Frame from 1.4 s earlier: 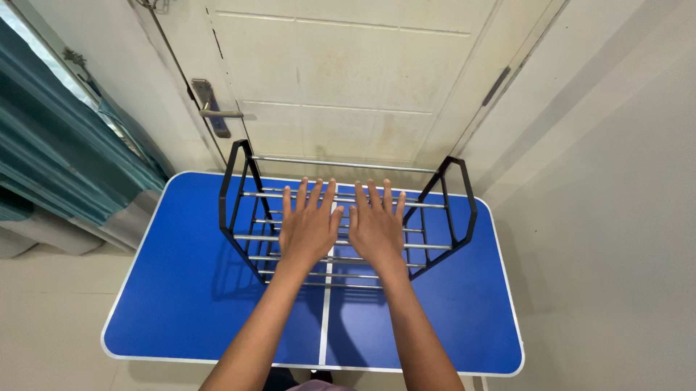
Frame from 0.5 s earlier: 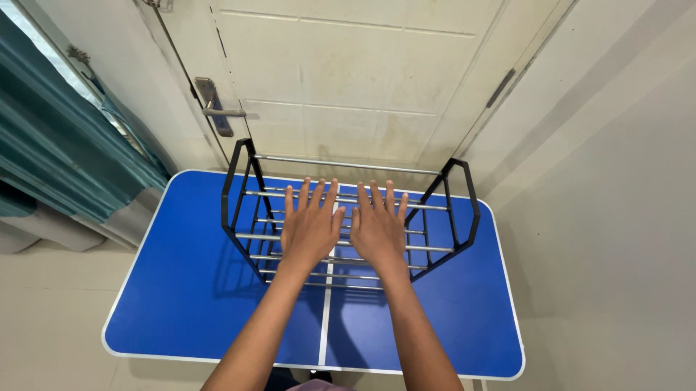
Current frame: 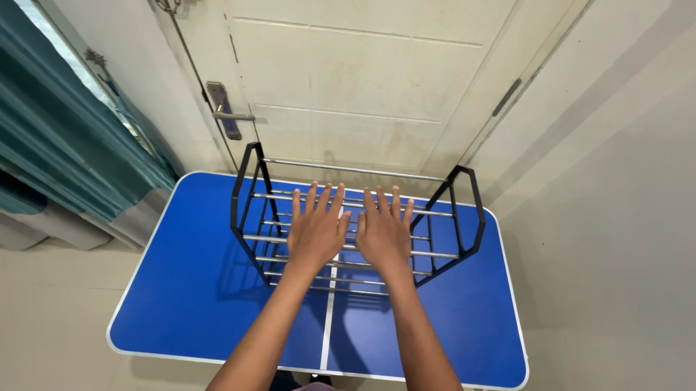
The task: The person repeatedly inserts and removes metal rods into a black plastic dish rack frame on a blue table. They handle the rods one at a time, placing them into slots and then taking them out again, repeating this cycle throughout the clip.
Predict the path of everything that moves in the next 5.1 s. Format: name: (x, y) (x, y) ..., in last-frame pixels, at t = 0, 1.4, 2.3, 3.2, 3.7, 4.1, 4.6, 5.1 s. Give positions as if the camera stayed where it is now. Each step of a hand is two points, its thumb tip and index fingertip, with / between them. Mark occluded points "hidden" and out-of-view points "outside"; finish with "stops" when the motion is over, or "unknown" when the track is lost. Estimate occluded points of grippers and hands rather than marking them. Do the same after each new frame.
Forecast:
silver metal rod: (349, 247) (349, 247) (349, 247) (337, 261) (338, 264) (332, 266) (338, 269) (330, 269)
left hand: (349, 213)/(340, 184) (312, 223)/(301, 195) (237, 262)/(247, 243) (236, 257)/(240, 242) (237, 259)/(242, 244) (236, 261)/(242, 243) (257, 289)/(252, 281) (335, 283)/(339, 257)
right hand: (361, 213)/(369, 189) (330, 222)/(339, 197) (244, 262)/(244, 249) (238, 259)/(245, 253) (241, 262)/(252, 259) (242, 266)/(249, 263) (280, 272)/(281, 258) (345, 286)/(349, 257)

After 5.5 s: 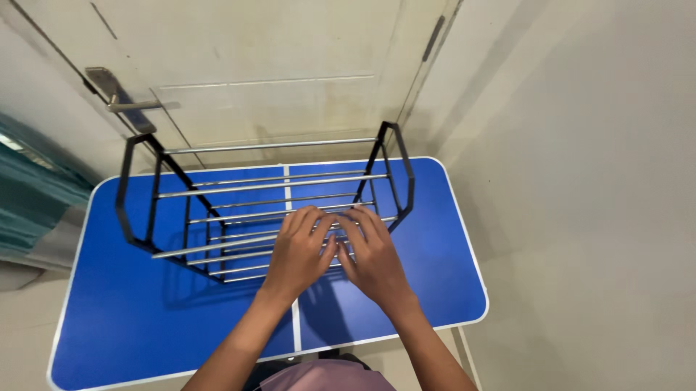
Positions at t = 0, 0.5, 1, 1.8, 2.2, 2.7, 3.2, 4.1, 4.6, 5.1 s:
silver metal rod: (274, 238) (273, 235) (263, 236) (248, 257) (236, 254) (206, 296) (190, 312) (40, 370) (82, 327) (141, 301)
left hand: (334, 238)/(334, 217) (379, 228)/(377, 215) (382, 226)/(372, 222) (361, 238)/(355, 234) (342, 248)/(340, 240) (286, 268)/(282, 256) (238, 292)/(235, 280) (67, 364)/(69, 348) (87, 334)/(86, 319) (141, 299)/(142, 294)
right hand: (342, 247)/(339, 219) (414, 216)/(413, 207) (387, 218)/(383, 206) (384, 235)/(384, 221) (359, 242)/(356, 233) (324, 246)/(320, 236) (288, 258)/(284, 252) (102, 332)/(91, 324) (133, 324)/(117, 304) (164, 313)/(162, 285)

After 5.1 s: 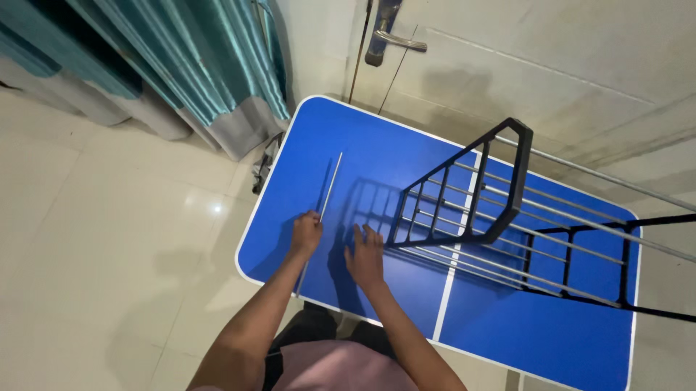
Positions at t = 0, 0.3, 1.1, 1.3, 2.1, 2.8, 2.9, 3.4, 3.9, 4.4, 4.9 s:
silver metal rod: (604, 226) (604, 226) (604, 226) (604, 226) (604, 226) (604, 226) (604, 226) (605, 255) (602, 251) (603, 252) (606, 258)
left hand: (320, 219)/(320, 214) (321, 217)/(321, 213) (325, 229)/(320, 214) (326, 232)/(324, 215) (390, 250)/(390, 227) (480, 198)/(481, 175) (489, 205)/(488, 173) (484, 206)/(490, 183) (484, 207)/(491, 187) (484, 205)/(490, 190) (487, 205)/(489, 177)
right hand: (346, 249)/(356, 224) (347, 247)/(357, 224) (339, 244)/(351, 216) (342, 244)/(353, 217) (400, 273)/(406, 255) (511, 211)/(518, 198) (506, 206)/(506, 196) (502, 211)/(503, 200) (492, 204)/(500, 203) (497, 205)/(508, 206) (502, 219)/(513, 197)

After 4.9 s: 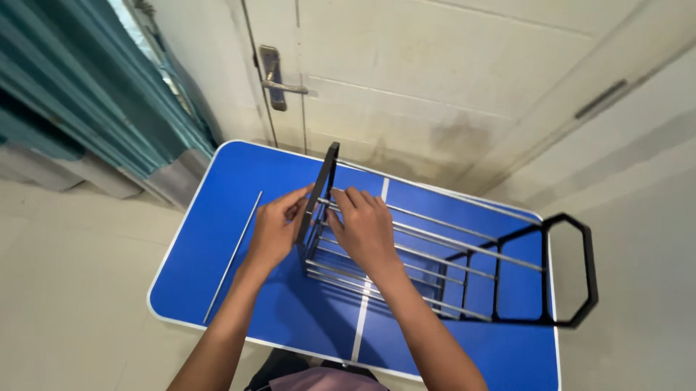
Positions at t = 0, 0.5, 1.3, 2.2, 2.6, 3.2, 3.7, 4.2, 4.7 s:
silver metal rod: (427, 235) (427, 235) (427, 235) (403, 226) (403, 226) (400, 236) (440, 247) (473, 288) (423, 323)
left hand: (313, 204)/(314, 180) (318, 229)/(321, 207) (477, 309)/(489, 284) (551, 289)/(554, 276) (554, 287)/(547, 282) (556, 303)/(558, 292) (596, 359)/(603, 349) (590, 382)/(603, 368) (514, 374)/(513, 359)
right hand: (331, 214)/(333, 194) (352, 241)/(369, 213) (471, 302)/(505, 282) (569, 290)/(580, 272) (552, 290)/(562, 265) (609, 306)/(619, 288) (610, 358)/(627, 353) outside outside/(571, 377)

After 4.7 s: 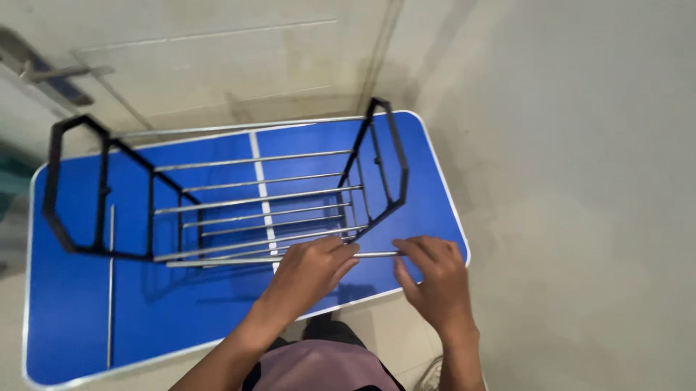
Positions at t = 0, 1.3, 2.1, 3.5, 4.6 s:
silver metal rod: (285, 260) (75, 388) (92, 308) (115, 285) (100, 277)
left hand: (356, 265)/(354, 253) outside/(84, 380) (95, 316)/(92, 309) (121, 292)/(114, 287) (103, 235)/(93, 223)
right hand: (397, 259)/(396, 243) (116, 355)/(110, 349) (124, 305)/(115, 287) (142, 296)/(138, 274) (150, 274)/(136, 268)

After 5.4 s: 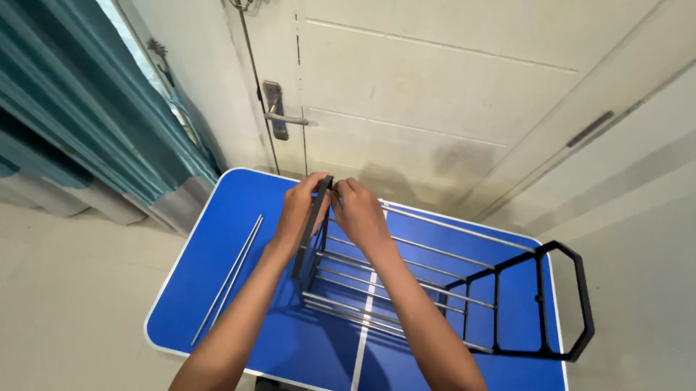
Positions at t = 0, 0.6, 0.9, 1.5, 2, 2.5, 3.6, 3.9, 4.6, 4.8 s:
silver metal rod: (433, 218) (428, 218) (425, 215) (437, 218) (437, 218) (437, 218) (395, 210) (395, 217) (397, 226) (397, 227)
left hand: (327, 193)/(329, 176) (318, 189)/(315, 185) (315, 189)/(313, 180) (309, 201)/(310, 183) (335, 247)/(337, 224) (445, 295)/(455, 271) (530, 260)/(528, 246) (531, 255)/(526, 252) (532, 263)/(521, 257) (533, 271)/(524, 263)
right hand: (331, 194)/(338, 193) (322, 194)/(332, 195) (323, 193)/(326, 191) (340, 208)/(343, 188) (379, 247)/(389, 226) (458, 286)/(477, 268) (543, 260)/(555, 242) (541, 258)/(550, 242) (546, 261)/(552, 249) (556, 265)/(567, 248)

